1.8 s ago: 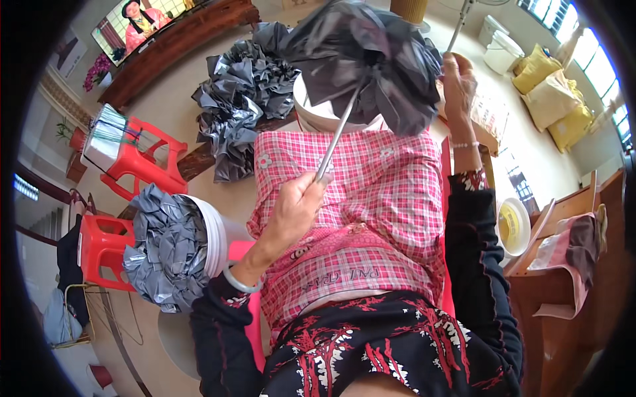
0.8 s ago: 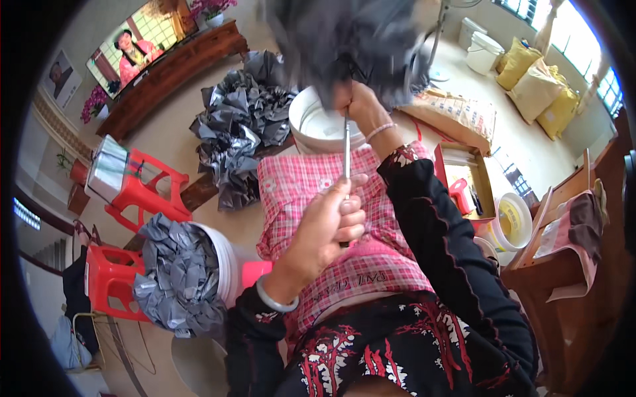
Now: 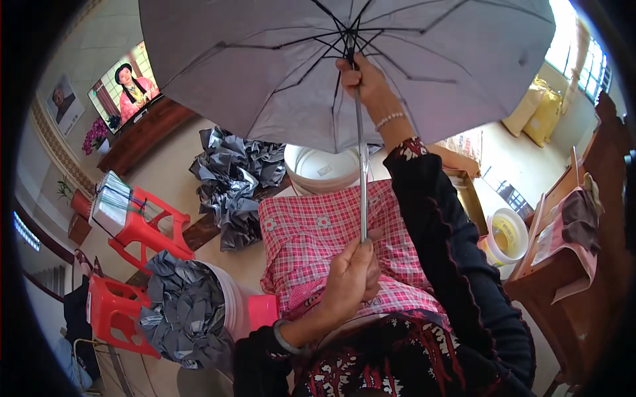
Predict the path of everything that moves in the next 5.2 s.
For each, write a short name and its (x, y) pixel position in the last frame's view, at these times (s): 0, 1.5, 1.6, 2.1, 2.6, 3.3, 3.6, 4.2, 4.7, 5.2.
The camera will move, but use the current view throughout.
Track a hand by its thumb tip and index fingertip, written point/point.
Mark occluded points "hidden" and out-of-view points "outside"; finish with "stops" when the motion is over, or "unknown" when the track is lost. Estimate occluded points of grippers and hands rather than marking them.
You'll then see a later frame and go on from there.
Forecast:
black and silver umbrella: (350, 42) (342, 25) (338, 54) (313, 146) (324, 150) (337, 167) (337, 141) (336, 138) (333, 139) (328, 143)
left hand: (372, 240)/(384, 235) (313, 238)/(300, 218) (322, 245)/(311, 227) (346, 247)/(356, 246) (316, 250)/(317, 243) (325, 243)/(333, 235) (347, 239)/(351, 235) (342, 243)/(336, 242) (344, 245)/(332, 245) (352, 249)/(342, 247)
right hand: (355, 54)/(346, 60) (367, 4)/(362, 2) (355, 23)/(353, 22) (310, 238)/(304, 231) (390, 223)/(385, 218) (355, 248)/(357, 242) (366, 243)/(368, 239) (372, 245)/(376, 241) stops

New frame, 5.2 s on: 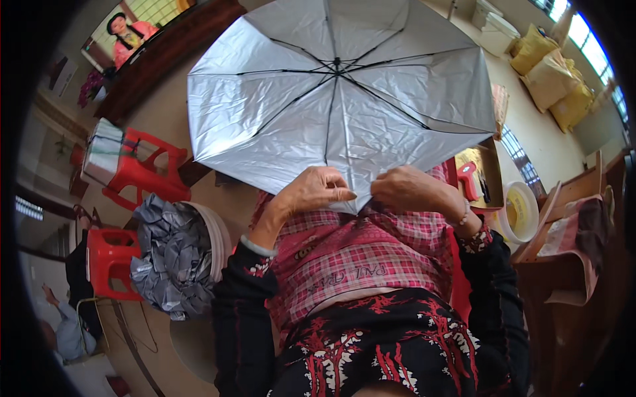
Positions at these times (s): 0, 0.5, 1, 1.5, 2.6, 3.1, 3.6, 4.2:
black and silver umbrella: (337, 71) (333, 62) (324, 70) (329, 79) (334, 80) (332, 71) stops
left hand: (354, 199)/(342, 194) (212, 153)/(211, 144) (334, 179)/(333, 176) (351, 202)/(352, 197) (317, 194)/(313, 190) (359, 163)/(342, 162) (328, 154)/(322, 157) (321, 156)/(318, 158)
right hand: (383, 199)/(388, 194) (465, 120)/(464, 104) (405, 171)/(400, 167) (398, 179)/(397, 176) (428, 116)/(431, 101) (465, 125)/(466, 128) (464, 127)/(463, 126) (497, 120)/(490, 119)

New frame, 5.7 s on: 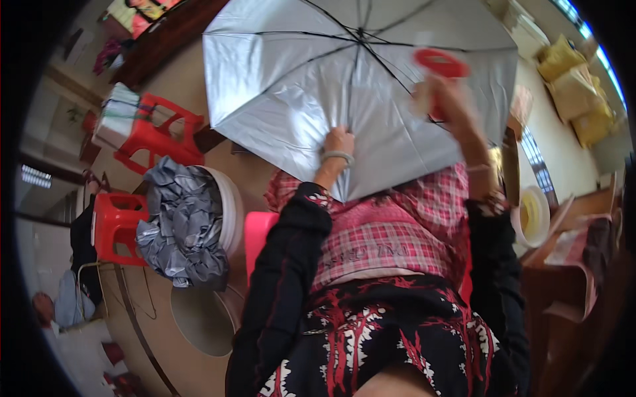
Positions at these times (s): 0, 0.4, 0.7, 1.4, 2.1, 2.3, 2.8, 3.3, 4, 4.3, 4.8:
black and silver umbrella: (359, 40) (367, 44) (367, 48) (369, 53) (371, 51) (369, 51) (371, 45) (372, 46) (366, 39) (365, 46) (365, 50)
red tagging gun: (439, 73) (376, 126) (377, 137) (379, 144) (378, 143) (376, 141) (376, 139) (425, 103) (388, 126) (383, 134) (385, 137)
left hand: (345, 134)/(347, 134) (350, 136)/(352, 135) (350, 136)/(352, 133) (350, 135)/(353, 143) (350, 135)/(352, 141) (350, 137)/(353, 144) (351, 138)/(354, 143) (296, 97)/(292, 99) (340, 123)/(339, 128) (343, 128)/(346, 135) (354, 129)/(358, 137)
right hand: (433, 78)/(422, 86) (367, 128)/(368, 130) (366, 140)/(365, 141) (374, 140)/(366, 141) (372, 141)/(365, 142) (367, 140)/(360, 143) (367, 142)/(364, 146) (422, 117)/(430, 115) (379, 127)/(377, 132) (373, 134)/(369, 138) (379, 133)/(370, 136)

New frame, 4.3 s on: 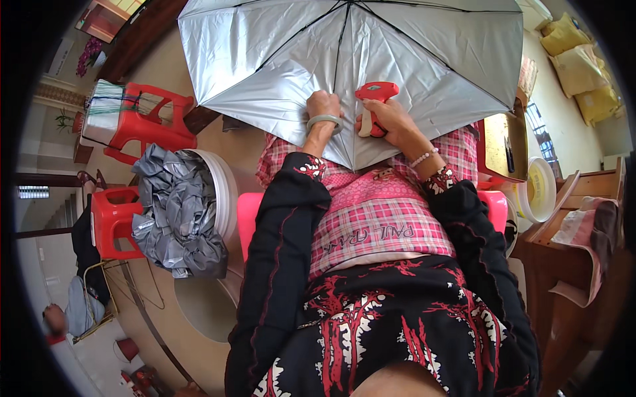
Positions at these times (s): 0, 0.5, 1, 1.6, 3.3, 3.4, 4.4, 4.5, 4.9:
black and silver umbrella: (350, 8) (350, 12) (351, 11) (351, 10) (338, 2) (362, 6) outside outside outside
red tagging gun: (377, 99) (379, 103) (379, 102) (380, 102) (407, 60) (428, 66) (425, 70) (434, 76) (427, 86)
left hand: (332, 96)/(336, 104) (344, 96)/(349, 105) (346, 96)/(350, 105) (348, 96)/(351, 105) (292, 76)/(291, 80) (291, 69)/(289, 72) (341, 93)/(340, 94) (331, 91)/(330, 93) (359, 91)/(355, 96)
right hand: (365, 100)/(362, 105) (371, 99)/(362, 103) (374, 99)/(364, 102) (374, 98)/(364, 101) (403, 85)/(408, 81) (412, 84)/(417, 78) (422, 83)/(425, 85) (425, 86)/(427, 87) (419, 86)/(417, 86)

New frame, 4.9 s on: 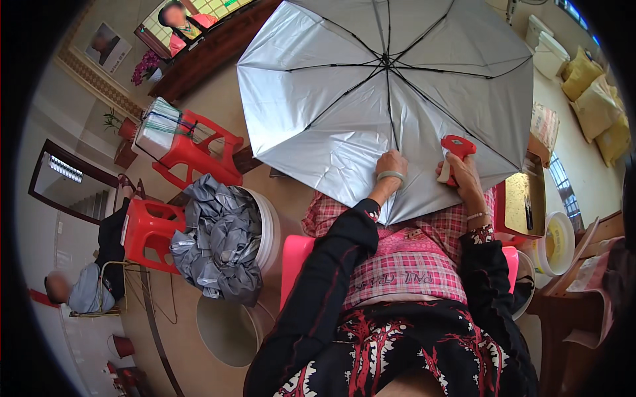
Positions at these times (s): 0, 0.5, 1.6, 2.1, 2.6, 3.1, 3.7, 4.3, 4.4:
red tagging gun: (455, 153) (454, 155) (408, 168) (407, 167) (408, 165) (441, 134) (424, 150) (407, 157) (401, 159)
left hand: (397, 156)/(393, 160) (386, 154)/(385, 156) (382, 163)/(384, 168) (384, 163)/(386, 168) (385, 162)/(387, 166) (324, 129)/(320, 127) (369, 149)/(368, 150) (380, 162)/(382, 163) (378, 162)/(380, 161)
right hand: (448, 153)/(446, 153) (443, 156)/(442, 156) (402, 165)/(396, 168) (401, 164)/(394, 168) (397, 166)/(392, 168) (438, 150)/(442, 146) (420, 162)/(424, 159) (400, 161)/(399, 165) (393, 164)/(392, 167)

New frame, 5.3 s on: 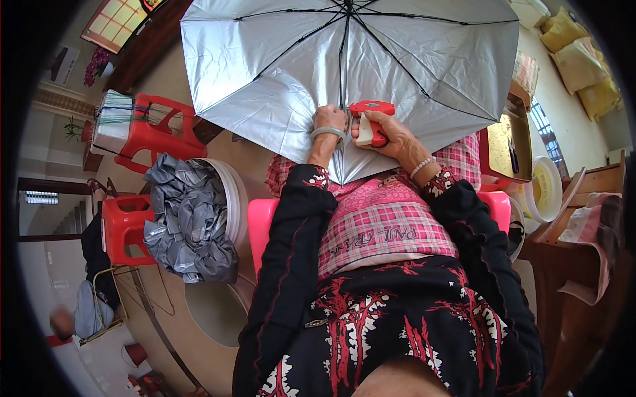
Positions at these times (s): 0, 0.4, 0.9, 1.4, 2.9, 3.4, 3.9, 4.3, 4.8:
red tagging gun: (373, 116) (368, 113) (370, 116) (367, 114) (426, 79) (413, 95) (376, 101) (376, 108) (379, 108)
left hand: (339, 111)/(342, 117) (335, 111)/(338, 116) (339, 111)/(342, 117) (342, 113)/(344, 116) (318, 95)/(314, 98) (354, 103)/(352, 107) (345, 105)/(350, 110) stops
right hand: (367, 112)/(357, 116) (359, 111)/(354, 115) (366, 111)/(355, 115) (359, 112)/(351, 115) (414, 89)/(416, 89) (405, 99)/(403, 100) (366, 108)/(366, 109) (367, 106)/(361, 110) (372, 105)/(364, 109)

